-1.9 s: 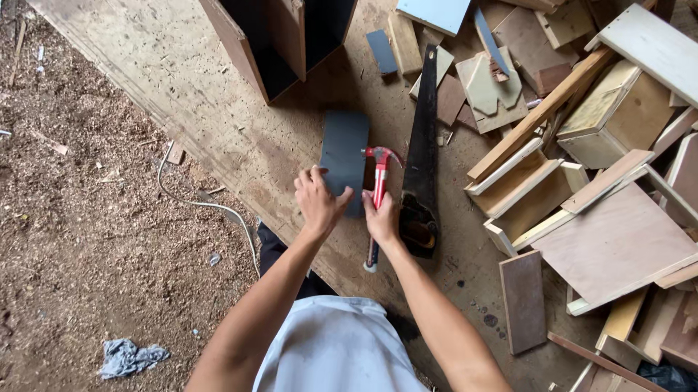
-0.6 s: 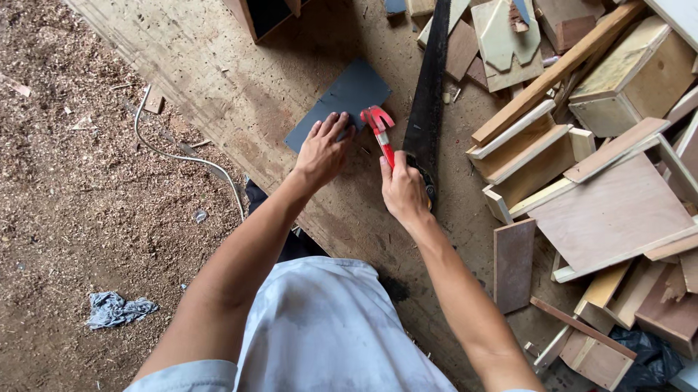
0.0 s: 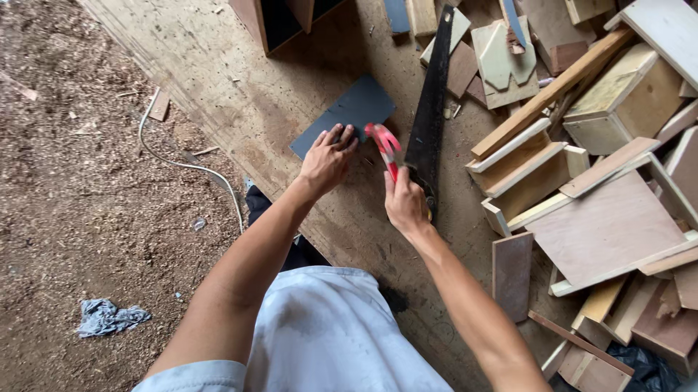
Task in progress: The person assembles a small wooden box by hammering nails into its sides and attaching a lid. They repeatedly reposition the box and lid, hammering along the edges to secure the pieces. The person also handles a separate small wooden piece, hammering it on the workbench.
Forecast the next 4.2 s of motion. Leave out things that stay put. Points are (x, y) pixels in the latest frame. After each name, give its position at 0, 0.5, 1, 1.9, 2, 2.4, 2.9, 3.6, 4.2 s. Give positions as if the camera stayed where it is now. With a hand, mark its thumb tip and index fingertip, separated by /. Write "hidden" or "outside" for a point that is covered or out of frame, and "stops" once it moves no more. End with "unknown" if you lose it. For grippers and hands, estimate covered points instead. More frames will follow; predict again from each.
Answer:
red claw hammer: (393, 168) (391, 161) (396, 170) (398, 179) (398, 179) (397, 178) (371, 179) (370, 171) (375, 167)
left hand: (347, 161)/(357, 135) (347, 162)/(357, 136) (335, 162)/(347, 136) (338, 156)/(315, 121) (339, 157)/(316, 117) (344, 156)/(338, 116) (339, 148)/(343, 131) stops
right hand: (387, 172)/(391, 175) (387, 166)/(395, 170) (390, 175)/(395, 183) (391, 181)/(391, 193) (390, 181)/(390, 194) (391, 180)/(390, 193) (372, 186)/(377, 183) (370, 174)/(374, 170) (372, 173)/(375, 169)

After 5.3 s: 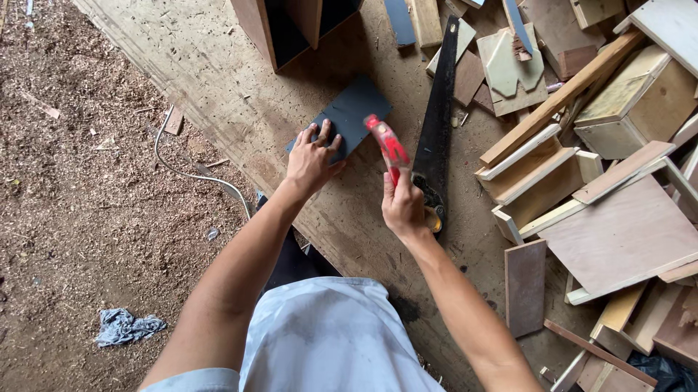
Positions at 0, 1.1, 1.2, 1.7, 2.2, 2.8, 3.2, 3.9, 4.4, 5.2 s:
red claw hammer: (395, 171) (391, 168) (378, 168) (404, 181) (405, 190) (408, 190) (405, 190) (371, 194) (375, 182) (394, 192)
small wooden box with blue-gray top panel: (339, 125) (339, 124) (337, 126) (344, 126) (347, 126) (349, 129) (354, 130) (356, 125) (357, 127) (352, 122)
left hand: (344, 166)/(339, 137) (343, 165)/(339, 136) (341, 167)/(338, 137) (339, 169)/(328, 132) (347, 170)/(313, 128) (346, 170)/(342, 138) (350, 173)/(326, 129) (343, 161)/(342, 135) (341, 160)/(342, 134) (337, 157)/(344, 129)
right hand: (386, 175)/(389, 172) (383, 173)/(387, 168) (379, 169)/(381, 172) (396, 185)/(399, 193) (398, 191)/(396, 204) (405, 190)/(402, 202) (403, 192)/(400, 205) (371, 201)/(375, 202) (371, 188)/(374, 193) (388, 198)/(388, 209)

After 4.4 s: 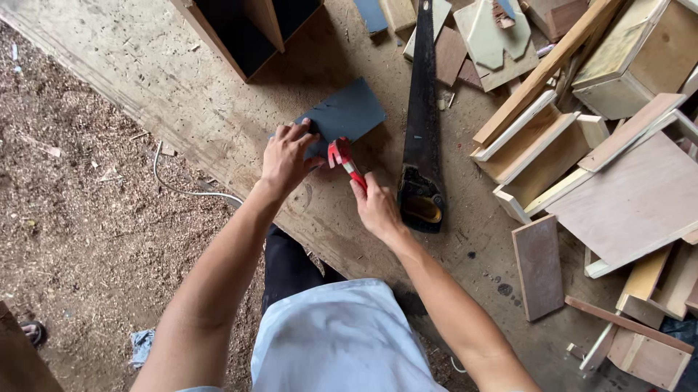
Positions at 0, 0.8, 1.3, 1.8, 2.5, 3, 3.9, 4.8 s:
red claw hammer: (357, 177) (374, 187) (362, 180) (349, 170) (360, 169) (368, 200) (365, 247) (361, 234)
small wooden box with blue-gray top panel: (330, 123) (326, 118) (317, 122) (316, 117) (316, 115) (321, 122) (298, 131) (297, 120)
left hand: (320, 160)/(316, 133) (316, 157)/(320, 126) (310, 158)/(319, 134) (311, 157)/(320, 134) (308, 158)/(318, 134) (303, 141)/(308, 132) (258, 154)/(270, 92) (320, 141)/(317, 111)
right hand: (353, 184)/(358, 189) (368, 194)/(371, 204) (353, 188)/(357, 191) (345, 182)/(348, 185) (348, 174)/(352, 180) (361, 202)/(364, 211) (360, 250)/(355, 260) (354, 237)/(348, 246)

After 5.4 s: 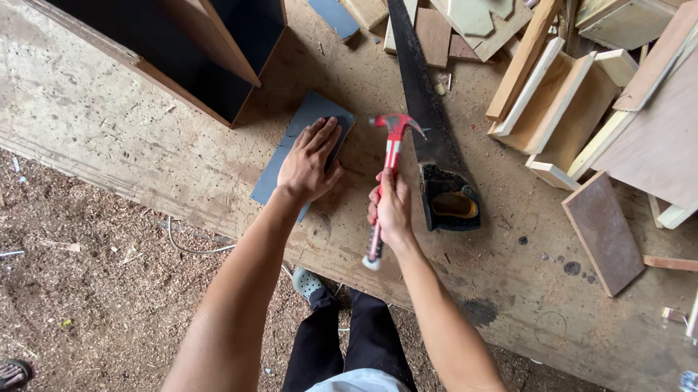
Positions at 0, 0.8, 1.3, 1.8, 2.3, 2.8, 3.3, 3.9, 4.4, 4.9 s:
red claw hammer: (389, 168) (388, 161) (376, 153) (393, 154) (392, 163) (375, 126) (385, 142) (385, 178) (393, 173) (390, 173)
left hand: (340, 167)/(337, 125) (339, 166)/(337, 126) (338, 166)/(337, 126) (336, 165)/(335, 128) (340, 163)/(341, 130) (334, 157)/(332, 131) (336, 165)/(339, 136) stops
right hand: (388, 172)/(375, 183) (381, 168)/(376, 176) (380, 162)/(378, 169) (380, 163)/(382, 165) (384, 168)/(383, 176) (358, 136)/(365, 132) (365, 151)/(374, 147) (381, 187)/(384, 193) (382, 181)/(381, 189) (378, 178)/(375, 186)

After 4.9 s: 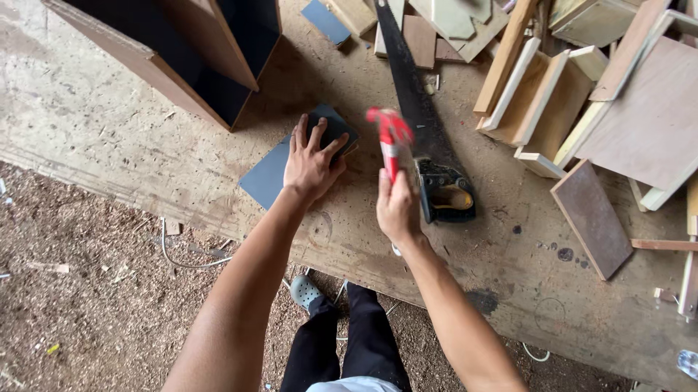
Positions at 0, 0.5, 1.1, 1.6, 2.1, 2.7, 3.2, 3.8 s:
red claw hammer: (392, 166) (380, 165) (380, 160) (378, 170) (385, 169) (418, 215) (421, 225) (412, 208)
small wooden box with blue-gray top panel: (299, 159) (297, 160) (297, 162) (297, 163) (295, 157) (303, 153) (307, 164) (293, 174)
left hand: (342, 159)/(346, 133) (341, 158)/(346, 132) (340, 157)/(340, 135) (341, 160)/(340, 139) (339, 160)/(340, 140) (313, 187)/(278, 152) (296, 202)/(273, 142) (350, 177)/(337, 144)
right hand: (380, 171)/(377, 180) (376, 169)/(380, 180) (376, 166)/(379, 178) (376, 174)/(383, 182) (381, 175)/(389, 184) (410, 221)/(413, 234) (413, 230)/(413, 239) (406, 212)/(406, 227)

